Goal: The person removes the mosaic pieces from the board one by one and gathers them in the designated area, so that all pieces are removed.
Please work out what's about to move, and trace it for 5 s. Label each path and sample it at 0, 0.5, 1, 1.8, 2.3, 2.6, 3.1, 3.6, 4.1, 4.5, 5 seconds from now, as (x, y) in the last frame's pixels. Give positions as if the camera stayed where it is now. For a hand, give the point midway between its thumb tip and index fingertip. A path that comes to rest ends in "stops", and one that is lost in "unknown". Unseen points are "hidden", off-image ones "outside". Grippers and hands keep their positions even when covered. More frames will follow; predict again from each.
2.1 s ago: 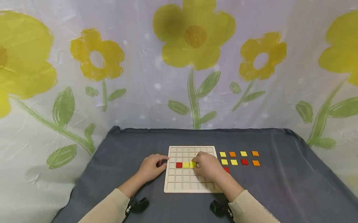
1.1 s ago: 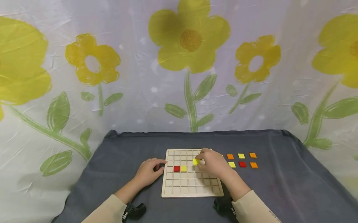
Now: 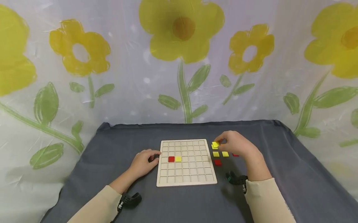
yellow square tile: (215, 144) (229, 151) (227, 161) stops
yellow square tile: (178, 159) (178, 159) (178, 159) (178, 159) (178, 159) (178, 159) (178, 159) (178, 158) (178, 157) (180, 153) (190, 144)
right hand: (212, 144) (224, 150) (224, 161) (212, 145) (192, 142) (183, 145) (174, 158) (175, 158) (175, 157) (178, 153) (188, 144)

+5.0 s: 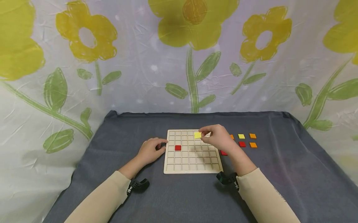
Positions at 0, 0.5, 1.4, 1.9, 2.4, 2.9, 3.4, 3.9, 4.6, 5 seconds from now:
yellow square tile: (197, 135) (214, 128) (242, 132) (245, 147) (245, 152) stops
right hand: (195, 135) (211, 128) (238, 132) (242, 147) (242, 151) (237, 137) (215, 130) (191, 133) (175, 148) (175, 149)

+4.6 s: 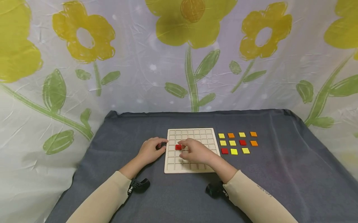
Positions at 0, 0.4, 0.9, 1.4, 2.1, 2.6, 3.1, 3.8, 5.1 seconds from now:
red square tile: (178, 147) (178, 147) (178, 147) (175, 147) (175, 147) (177, 152) (179, 148) (200, 134) (249, 134)
right hand: (175, 148) (175, 148) (175, 148) (174, 148) (171, 151) (172, 153) (176, 148) (196, 133) (242, 135)

